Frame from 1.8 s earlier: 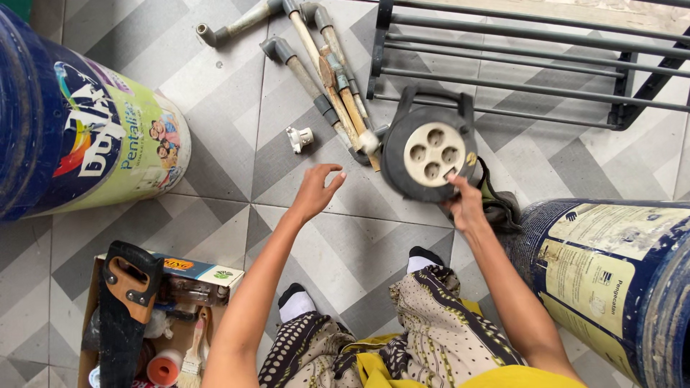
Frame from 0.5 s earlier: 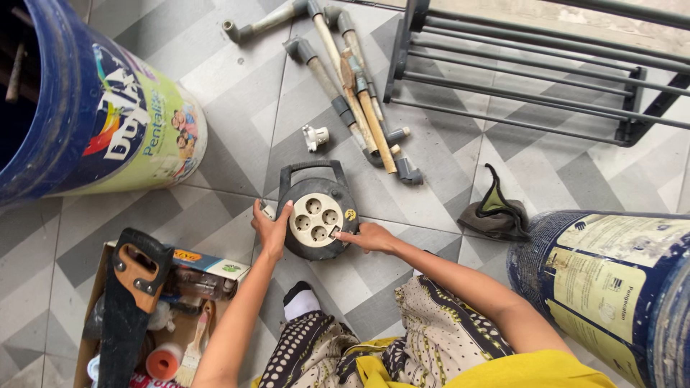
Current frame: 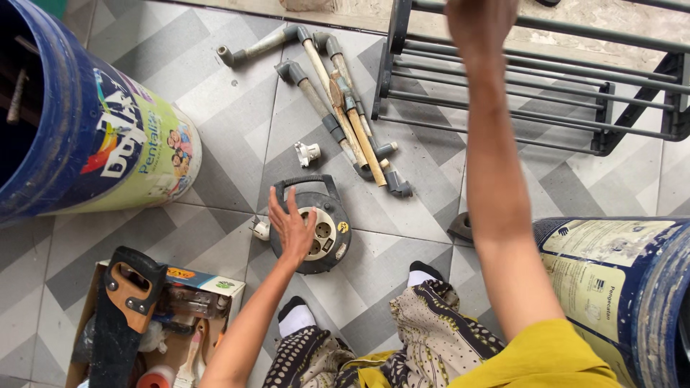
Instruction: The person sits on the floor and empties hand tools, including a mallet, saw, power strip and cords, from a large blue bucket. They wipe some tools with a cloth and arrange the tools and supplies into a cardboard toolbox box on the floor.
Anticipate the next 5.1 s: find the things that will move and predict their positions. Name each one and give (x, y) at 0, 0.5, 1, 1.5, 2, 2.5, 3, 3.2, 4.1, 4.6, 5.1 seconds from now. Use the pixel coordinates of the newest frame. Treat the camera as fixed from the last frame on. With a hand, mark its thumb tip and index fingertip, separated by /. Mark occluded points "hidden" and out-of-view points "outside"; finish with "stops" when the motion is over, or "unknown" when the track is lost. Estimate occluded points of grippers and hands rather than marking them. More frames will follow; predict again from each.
dark metal shoe rack: (534, 75) (534, 75) (535, 19) (602, 53) (663, 79) (686, 76) outside stops
grey and green cloth: (460, 226) (460, 226) (460, 226) (460, 226) (460, 226) (460, 226) (470, 189) (448, 184) (348, 193) (385, 189) (385, 189)
blue bucket with pale yellow label: (620, 291) (620, 291) (620, 291) (620, 291) (620, 291) (620, 291) (620, 291) (620, 291) (675, 225) (674, 237) (659, 232)
left hand: (313, 208)/(290, 187) (307, 207)/(296, 189) (302, 204)/(295, 190) (303, 205)/(296, 192) (305, 207)/(298, 193) (306, 209)/(298, 196) (317, 204)/(309, 187) (348, 205)/(339, 182) (368, 180)/(361, 149) (595, 231)/(556, 214) (582, 215)/(549, 211)

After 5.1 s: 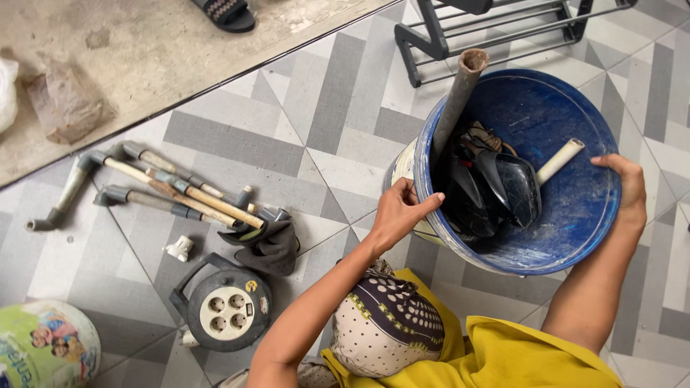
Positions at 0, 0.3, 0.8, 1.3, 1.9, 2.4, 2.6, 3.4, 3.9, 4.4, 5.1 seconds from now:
round extension cord reel: (226, 308) (226, 308) (226, 308) (226, 308) (226, 308) (226, 308) (226, 308) (244, 284) (239, 293) (223, 292) (158, 324)
grey and green cloth: (267, 242) (267, 242) (267, 242) (267, 242) (267, 242) (267, 242) (267, 242) (267, 242) (279, 237) (308, 263) (317, 260)
blue bucket with pale yellow label: (515, 172) (483, 164) (405, 117) (375, 109) (393, 111) (403, 105) (411, 94) (402, 97) stops
left hand: (439, 198)/(420, 199) (385, 195)/(373, 195) (299, 145)/(296, 163) (263, 109)/(266, 128) (281, 88)/(276, 105) (296, 87)/(288, 108) (301, 71)/(293, 95) (210, 256)/(184, 249) (198, 253)/(196, 261) (166, 281)/(176, 287) (133, 371)/(160, 363)
right hand: (600, 160)/(586, 159) (573, 154)/(565, 150) (500, 103)/(492, 99) (479, 108)/(478, 109) (487, 138)/(480, 122) (491, 136)/(480, 113) (494, 128)/(484, 111) (299, 249)/(300, 247) (289, 232)/(281, 221) (302, 245)/(288, 240) (305, 250)/(286, 245)

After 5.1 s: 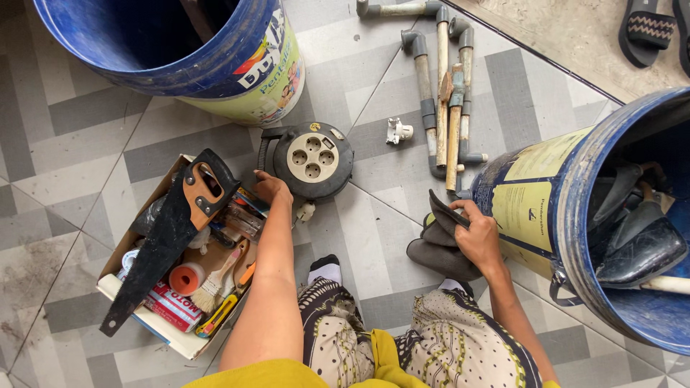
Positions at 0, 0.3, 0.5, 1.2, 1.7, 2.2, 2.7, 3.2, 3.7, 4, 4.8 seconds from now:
round extension cord reel: (312, 160) (324, 157) (333, 161) (303, 192) stops
grey and green cloth: (444, 241) (445, 239) (447, 239) (365, 203) (365, 203) (365, 203) (365, 203) (381, 276) (438, 218) (411, 250) (392, 256)
cardboard box of tools: (189, 257) (189, 257) (189, 257) (216, 254) (212, 254) (205, 213) (197, 183) (149, 204) stops
left hand: (254, 169)/(262, 184) (269, 165)/(278, 179) (293, 169)/(303, 180) (251, 318)/(266, 315) (239, 317)/(238, 315) (181, 265)/(181, 260) (160, 213)/(148, 208) (145, 176)/(129, 165) (357, 176)/(352, 150) (410, 176)/(413, 142) outside
right hand: (463, 223)/(454, 205) (448, 220)/(444, 202) (412, 208)/(418, 194) (292, 214)/(301, 200) (300, 217)/(309, 213) (283, 249)/(298, 240) (231, 259)/(251, 257) (284, 273)/(299, 273) (379, 248)/(381, 231) (398, 217)/(402, 214) (478, 289)/(477, 272)

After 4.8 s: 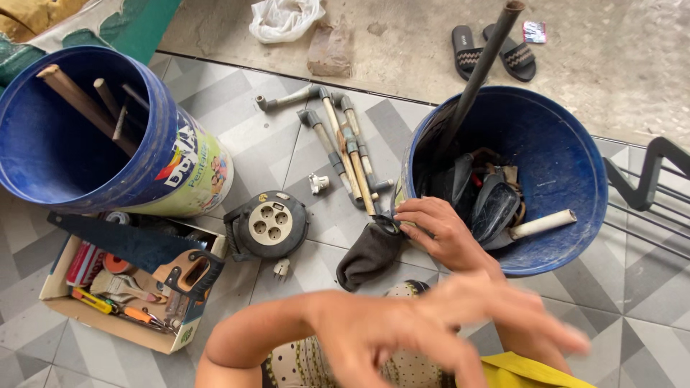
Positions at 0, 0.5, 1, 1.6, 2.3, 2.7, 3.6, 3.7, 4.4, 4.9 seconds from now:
black motorcycle mirror: (455, 183) (455, 183) (455, 183) (440, 191) (441, 194) (455, 130) (270, 120) (275, 137) (286, 136) (286, 141)
left hand: outside/(442, 387) outside (417, 163)/(415, 146) (407, 166)/(426, 134) (406, 169)/(429, 135) (359, 107)/(390, 99) (118, 70)/(148, 59) (140, 62)/(172, 57) (185, 62)/(199, 55) (193, 61)/(202, 50)
right hand: (403, 233)/(398, 219) (403, 235)/(399, 222) (481, 174)/(481, 162) (473, 167)/(461, 152) (481, 169)/(479, 169) (530, 121)/(537, 133) (295, 121)/(302, 132) (294, 137)/(299, 148) (293, 139)/(295, 146) (289, 143)/(294, 147)

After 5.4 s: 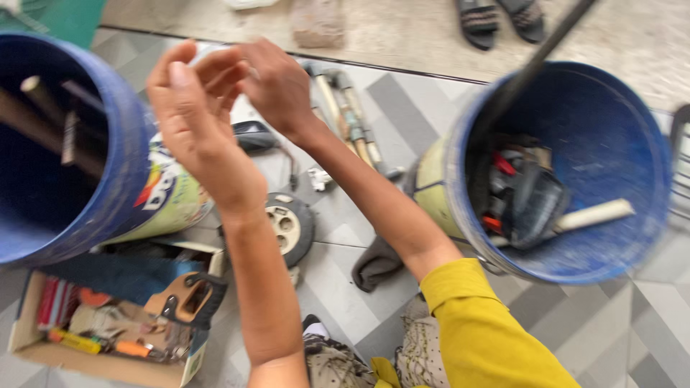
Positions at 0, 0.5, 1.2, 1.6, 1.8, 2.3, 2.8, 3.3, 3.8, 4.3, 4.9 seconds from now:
dark grey motorcycle mirror: (470, 199) (470, 199) (444, 177) (455, 179) (460, 181) (596, 129) (316, 83) (267, 120) (265, 148) (264, 152) (251, 155)
left hand: (180, 70)/(198, 52) (254, 66)/(266, 63) (283, 71)/(296, 77) (290, 73)/(301, 77) (294, 73)/(303, 73) (286, 81)/(297, 87) (144, 71)/(179, 68) (97, 105)/(141, 93) (135, 98)/(171, 88) (150, 90)/(186, 84) (238, 68)/(264, 68)
right hand: (246, 76)/(244, 61) (495, 143)/(484, 131) (474, 141)/(473, 140) (481, 152)/(476, 143) (483, 154)/(484, 148) (649, 121)/(664, 110) (330, 50)/(341, 35) (301, 132)/(302, 130) (294, 156)/(293, 154) (303, 166)/(298, 158) (398, 69)/(400, 59)

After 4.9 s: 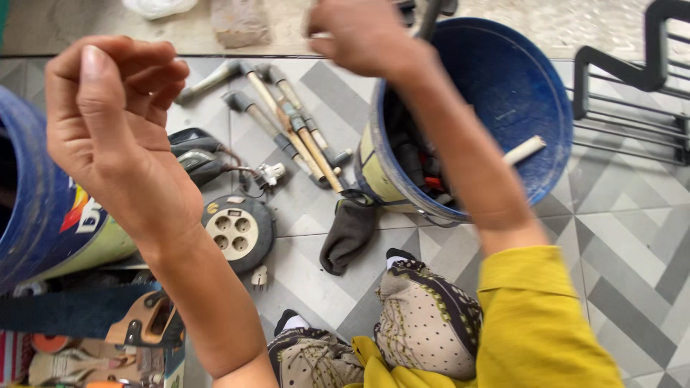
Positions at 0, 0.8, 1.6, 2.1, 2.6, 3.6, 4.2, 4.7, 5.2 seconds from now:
scuffed black motorcycle mirror: (476, 155) (481, 148) (392, 91) (159, 52) (196, 76) (208, 132) (232, 129) (233, 129) (240, 127)
left hand: (95, 73)/(130, 69) (168, 72)/(196, 74) (241, 133)/(211, 76) (185, 101)/(177, 109) (205, 134)/(179, 132) (249, 156)/(230, 150) (252, 152)/(229, 144) (249, 143)/(224, 127) (331, 89)/(323, 64)
right hand: (319, 53)/(320, 42) (460, 95)/(465, 89) (275, 102)/(234, 87) (208, 73)/(206, 107) (225, 113)/(231, 122) (239, 167)/(246, 158) (245, 166)/(252, 163) (238, 164)/(244, 154) (414, 40)/(416, 33)

